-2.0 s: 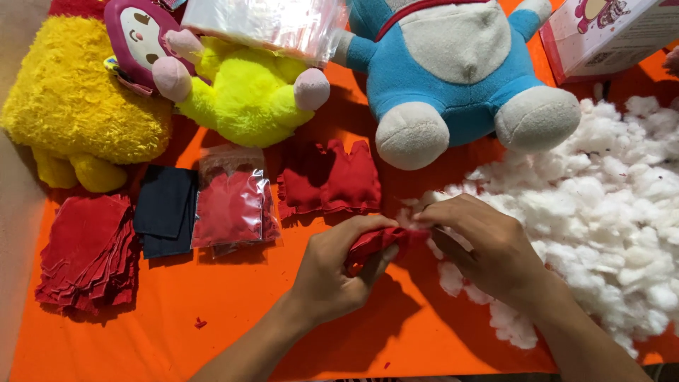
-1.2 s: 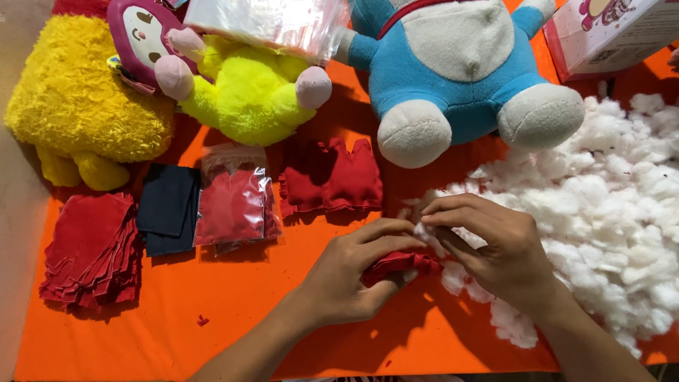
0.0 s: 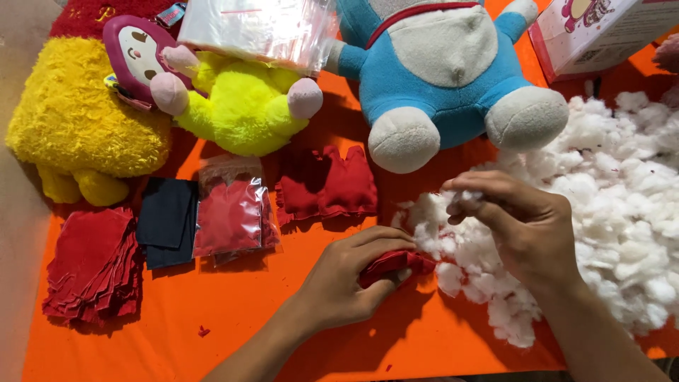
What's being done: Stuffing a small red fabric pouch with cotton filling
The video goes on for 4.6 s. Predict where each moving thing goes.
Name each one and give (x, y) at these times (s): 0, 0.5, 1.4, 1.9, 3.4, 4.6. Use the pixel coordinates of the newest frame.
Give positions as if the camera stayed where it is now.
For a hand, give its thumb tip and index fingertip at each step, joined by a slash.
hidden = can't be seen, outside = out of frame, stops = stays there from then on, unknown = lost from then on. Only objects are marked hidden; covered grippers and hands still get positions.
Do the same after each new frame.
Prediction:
small red fabric pouch: (395, 264) (384, 250) (383, 253) (384, 253) (388, 258) (390, 259)
white cotton tuft: (470, 195) (477, 192) (411, 246) hidden hidden hidden
left hand: (403, 273)/(416, 249) (394, 254)/(399, 232) (389, 259)/(403, 234) (393, 259)/(399, 233) (402, 265)/(403, 241) (407, 275)/(404, 242)
right hand: (463, 203)/(456, 187) (478, 201)/(470, 178) (424, 256)/(411, 247) (411, 262)/(411, 250) (413, 278)/(390, 261) (415, 274)/(406, 260)

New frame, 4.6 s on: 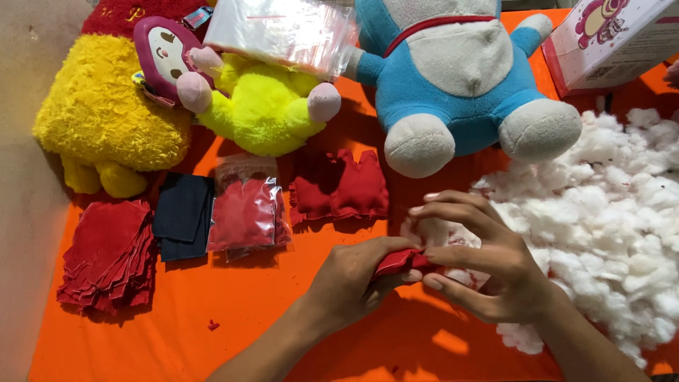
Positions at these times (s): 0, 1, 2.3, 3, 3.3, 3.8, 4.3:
small red fabric pouch: (401, 261) (403, 270) (399, 257) (396, 241) stops
left hand: (417, 278)/(414, 245) (409, 270)/(411, 253) (414, 269)/(416, 244) (403, 256)/(400, 228) (408, 261)/(406, 230) (409, 263)/(406, 237) (407, 259)/(400, 234)
right hand: (425, 276)/(417, 262) (419, 292)/(407, 272) (422, 274)/(426, 258) (436, 241)/(418, 224) (422, 250)/(435, 258) (431, 237)/(436, 230) (443, 237)/(437, 214)

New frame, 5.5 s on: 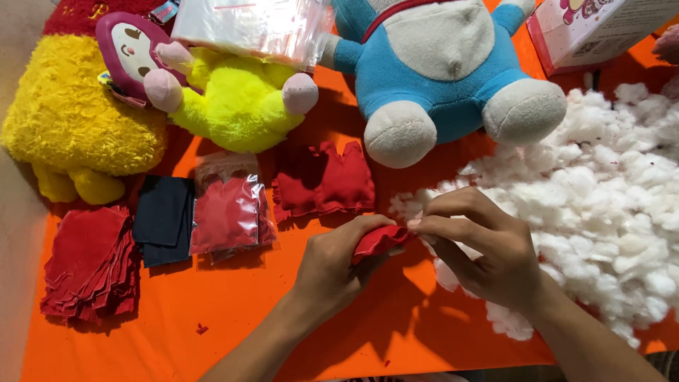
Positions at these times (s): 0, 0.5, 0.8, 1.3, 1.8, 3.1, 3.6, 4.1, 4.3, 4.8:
left hand: (394, 250)/(391, 224) (390, 254)/(393, 227) (396, 253)/(392, 225) (387, 254)/(391, 229) (395, 259)/(397, 226) (387, 259)/(396, 224) (391, 257)/(399, 223) (394, 261)/(400, 230) (383, 258)/(403, 228) (382, 243)/(386, 218)
right hand: (422, 236)/(413, 225) (419, 250)/(404, 238) (410, 255)/(408, 242) (402, 268)/(390, 247) (412, 257)/(398, 244) (409, 252)/(402, 238) (409, 247)/(404, 238) (414, 253)/(401, 243) (412, 256)/(409, 240) (412, 243)/(404, 221)

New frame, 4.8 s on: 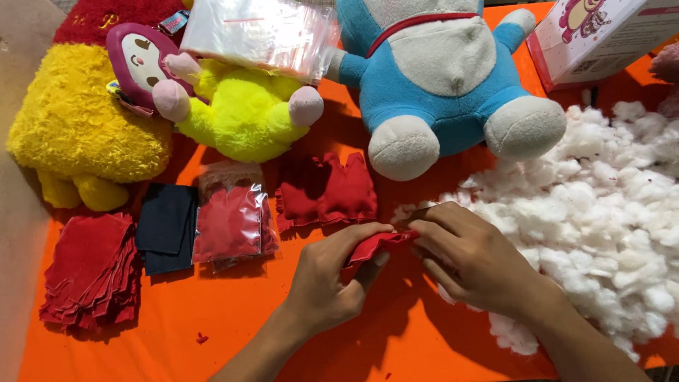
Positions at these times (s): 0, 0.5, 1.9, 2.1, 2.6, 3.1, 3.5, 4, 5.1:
small red fabric pouch: (379, 245) (383, 245) (388, 250) (388, 251) (387, 251) (394, 265) (404, 276) (403, 278) (401, 269)
small white cotton wisp: hidden hidden hidden hidden (421, 216) (417, 227) (410, 241) (416, 234) (427, 225)
left hand: (386, 254)/(391, 229) (389, 256)/(393, 231) (391, 263)/(397, 236) (392, 263)/(397, 238) (393, 263)/(396, 236) (375, 285)/(410, 247) (405, 284)/(420, 256) (381, 291)/(418, 259) (406, 280)/(412, 252)
right hand: (415, 254)/(408, 232) (416, 243)/(416, 237) (437, 238)/(429, 236) (432, 228)/(430, 222) (426, 229)/(426, 221) (432, 242)/(419, 227) (426, 251)/(411, 237) (437, 223)/(430, 212) (442, 233)/(429, 222)

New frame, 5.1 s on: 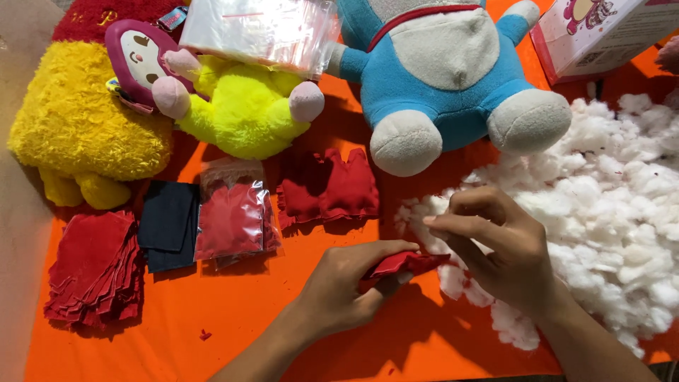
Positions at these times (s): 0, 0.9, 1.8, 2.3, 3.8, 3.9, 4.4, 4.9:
small red fabric pouch: (403, 265) (391, 260) (389, 260) (388, 260) (392, 256) (389, 259) (392, 263) (394, 272)
small white cotton wisp: (429, 221) (416, 242) hidden hidden hidden hidden hidden hidden
left hand: (408, 276)/(413, 248) (410, 273)/(412, 246) (406, 271)/(408, 245) (405, 273)/(407, 245) (401, 271)/(407, 245) (403, 273)/(405, 245) (405, 276)/(410, 247) (397, 264)/(405, 250)
right hand: (444, 228)/(431, 218) (422, 255)/(420, 243) (420, 267)/(413, 258) (418, 272)/(400, 260) (419, 267)/(415, 251) (421, 268)/(410, 253) (418, 275)/(410, 262) (411, 292)/(386, 261)

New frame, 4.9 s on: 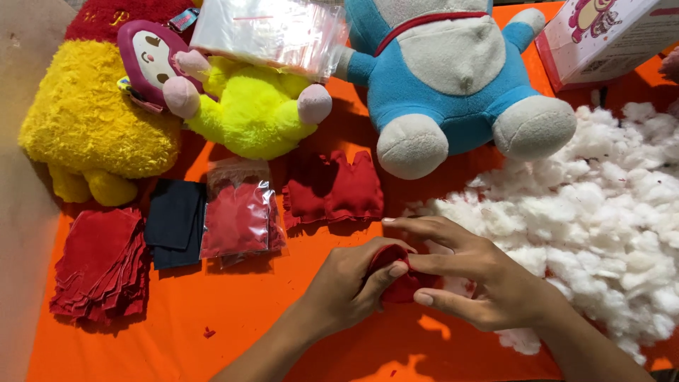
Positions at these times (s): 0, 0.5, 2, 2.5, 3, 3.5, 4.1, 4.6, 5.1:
small red fabric pouch: (399, 274) (398, 275) (401, 268) (400, 276) (400, 276) (395, 268) (399, 269) (392, 251) (392, 250)
left hand: (401, 266)/(410, 253) (384, 265)/(405, 250) (410, 274)/(409, 259) (413, 282)/(409, 267) (416, 282)/(411, 270) (413, 280)/(411, 258) (416, 293)/(417, 258) (404, 268)/(399, 241) (405, 267)/(398, 237)
right hand: (415, 294)/(391, 263) (422, 299)/(400, 264) (417, 297)/(418, 269) (425, 295)/(423, 281) (425, 294)/(424, 288) (418, 285)/(416, 272) (425, 280)/(422, 270) (419, 259)/(411, 239) (421, 241)/(410, 230)

